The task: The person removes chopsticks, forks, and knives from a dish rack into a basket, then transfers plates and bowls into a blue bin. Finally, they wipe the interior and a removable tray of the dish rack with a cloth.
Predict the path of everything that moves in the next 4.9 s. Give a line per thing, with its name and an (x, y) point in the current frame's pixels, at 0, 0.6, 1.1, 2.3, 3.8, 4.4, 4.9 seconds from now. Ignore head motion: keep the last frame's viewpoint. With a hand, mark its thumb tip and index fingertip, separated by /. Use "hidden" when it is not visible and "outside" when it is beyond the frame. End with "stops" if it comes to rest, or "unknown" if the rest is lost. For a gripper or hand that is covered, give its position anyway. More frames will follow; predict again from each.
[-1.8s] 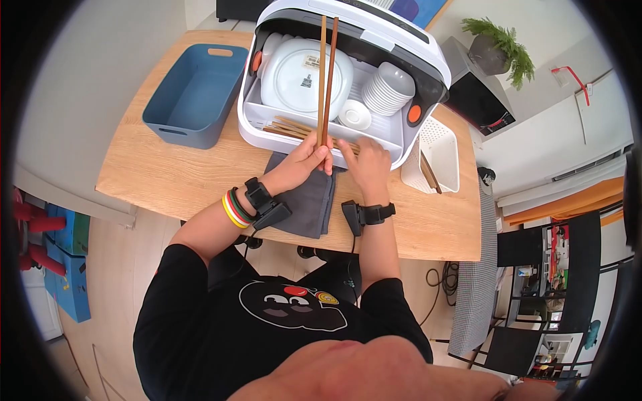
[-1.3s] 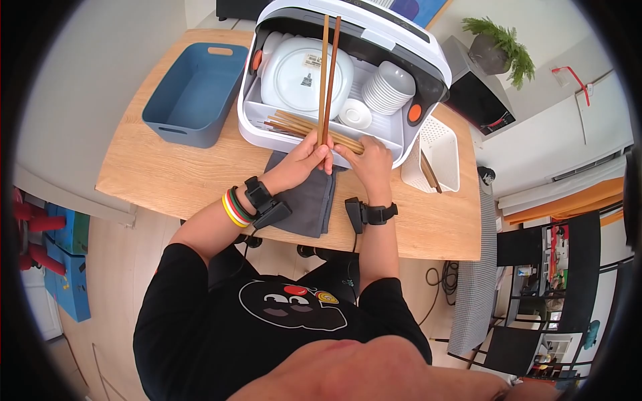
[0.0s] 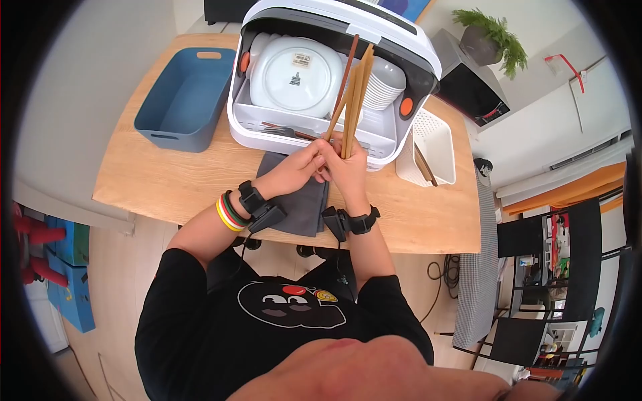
bunch of light and dark wooden chopsticks: (341, 92) (341, 101) (345, 105) (356, 105) (332, 93) stops
pair of light wooden chopsticks: (356, 102) (352, 138) hidden hidden (407, 139) (427, 188) (430, 155)
left hand: (325, 156)/(333, 154) (332, 180)/(339, 167) (333, 182)/(341, 174) (330, 163)/(335, 172) (325, 150)/(333, 155) (324, 150)/(326, 161) (323, 150)/(325, 159)
right hand: (321, 143)/(327, 135) (316, 151)/(318, 144) (318, 150)/(318, 147) (328, 145)/(323, 147) (350, 144)/(337, 142) (387, 151)/(377, 149) (385, 155)/(373, 159)

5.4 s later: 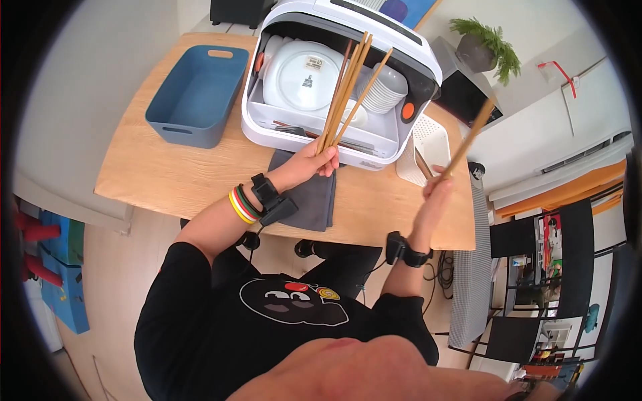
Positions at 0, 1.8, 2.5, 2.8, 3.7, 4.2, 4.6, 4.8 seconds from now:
bunch of light and dark wooden chopsticks: (343, 95) (343, 95) (343, 96) (344, 97) (347, 102) (353, 104) (353, 105) (357, 108)
pair of light wooden chopsticks: (463, 146) (426, 164) stops
pair of light wooden chopsticks: hidden hidden hidden hidden (371, 98) (374, 102) (380, 105) (389, 111)
right hand: (451, 179)/(434, 168) (441, 183)/(442, 177) (440, 165)/(438, 158) (355, 128)/(353, 120) (341, 139)/(339, 144) (343, 139)/(340, 145) (348, 138)/(344, 141) (355, 138)/(350, 137)

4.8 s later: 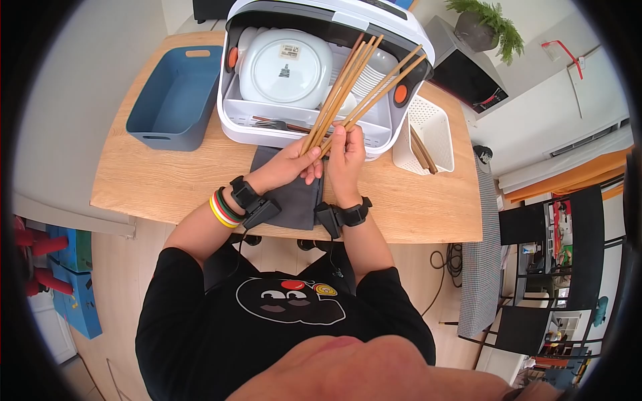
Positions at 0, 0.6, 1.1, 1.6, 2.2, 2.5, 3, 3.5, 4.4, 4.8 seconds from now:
pair of light wooden chopsticks: (376, 96) (373, 90) (376, 97) (421, 111) (476, 138) (440, 146) (425, 153) stops
right hand: (337, 129)/(333, 129) (324, 131)/(327, 136) (324, 135)/(325, 136) (370, 154)/(362, 147) (472, 177)/(483, 167) (447, 177)/(454, 162) (440, 160)/(439, 159) (451, 164)/(441, 158) (453, 165)/(452, 159) (381, 126)/(373, 121)

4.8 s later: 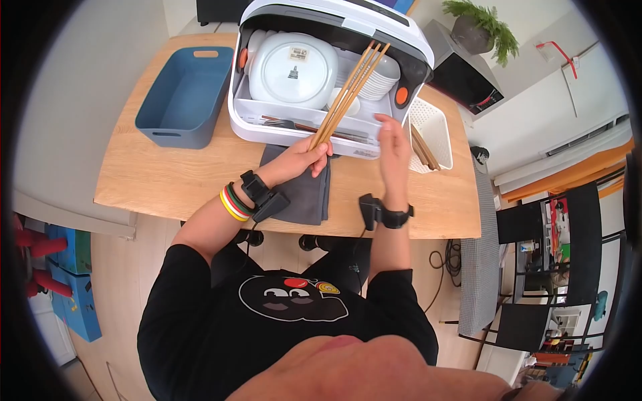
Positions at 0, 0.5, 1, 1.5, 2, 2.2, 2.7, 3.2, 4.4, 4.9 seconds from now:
bunch of light and dark wooden chopsticks: (345, 96) (345, 98) (338, 97) (342, 100) (339, 99) (336, 96) (329, 93) stops
pair of light wooden chopsticks: hidden (359, 93) (382, 114) (380, 114) (375, 103) (380, 105) (389, 109) (497, 139) (428, 149) (427, 149)
right hand: (385, 124)/(377, 119) (331, 129)/(329, 130) (350, 126)/(347, 129) (358, 126)/(352, 126) (340, 129)/(336, 130) (346, 130)/(341, 132) (362, 153)/(355, 148) (480, 180)/(482, 169) (443, 161)/(445, 160) (445, 161)/(443, 162)

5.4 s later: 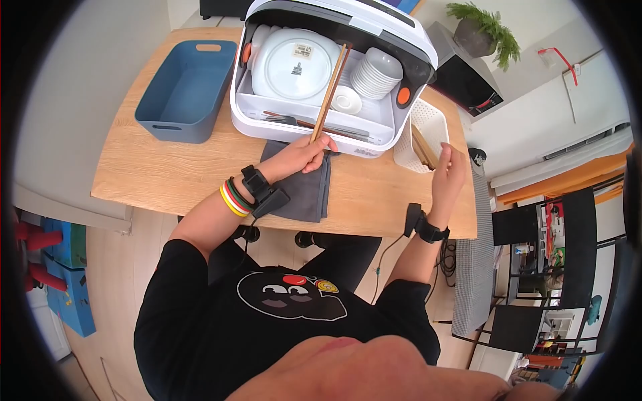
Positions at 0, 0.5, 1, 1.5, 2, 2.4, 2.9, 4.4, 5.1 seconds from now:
bunch of light and dark wooden chopsticks: (329, 93) (322, 88) (327, 92) (328, 93) (328, 93) (328, 93) (328, 93) (347, 104) (358, 118)
pair of dark brown chopsticks: (303, 122) (303, 122) (303, 122) (309, 125) (309, 123) (308, 124) (312, 123) (361, 101) (368, 102)
right hand: (446, 149)/(444, 145) (343, 122)/(345, 126) (344, 129)/(347, 134) (343, 129)/(351, 134) (344, 128)/(353, 136) (344, 128)/(352, 135) (343, 129)/(357, 136) (360, 125)/(349, 130) (348, 131)/(336, 130)

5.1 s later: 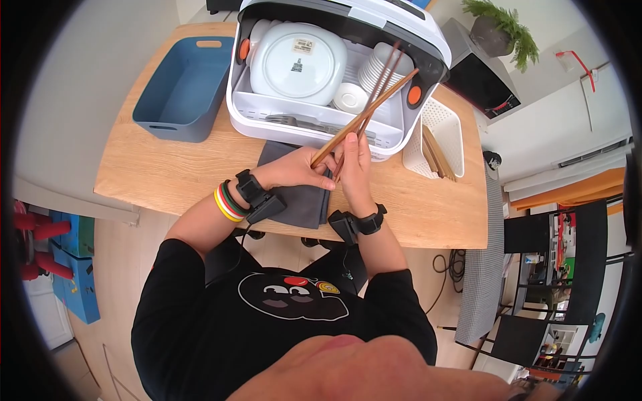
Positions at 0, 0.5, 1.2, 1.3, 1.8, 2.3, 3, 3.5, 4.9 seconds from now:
bunch of light and dark wooden chopsticks: (361, 119) (369, 127) (363, 124) (364, 125) (369, 126) (363, 116) (359, 108) (356, 98) (355, 100)
pair of dark brown chopsticks: (371, 102) (386, 117) (395, 117) (399, 118) (394, 107) (389, 88) (440, 126) (519, 146) (447, 155)
left hand: (333, 188)/(328, 180) (334, 183)/(330, 182) (334, 173)/(337, 171) (334, 167)/(335, 172) (336, 166)/(337, 172) (335, 158)/(335, 165) (330, 154)/(336, 165) (329, 146)/(331, 164) (329, 145)/(331, 163)
right hand: (350, 135)/(337, 133) (355, 138)/(349, 133) (351, 139)/(342, 136) (354, 139)/(344, 137) (349, 139)/(340, 132) (339, 142)/(332, 133) (383, 158)/(370, 151) (483, 197)/(476, 193) (463, 170)/(467, 166)

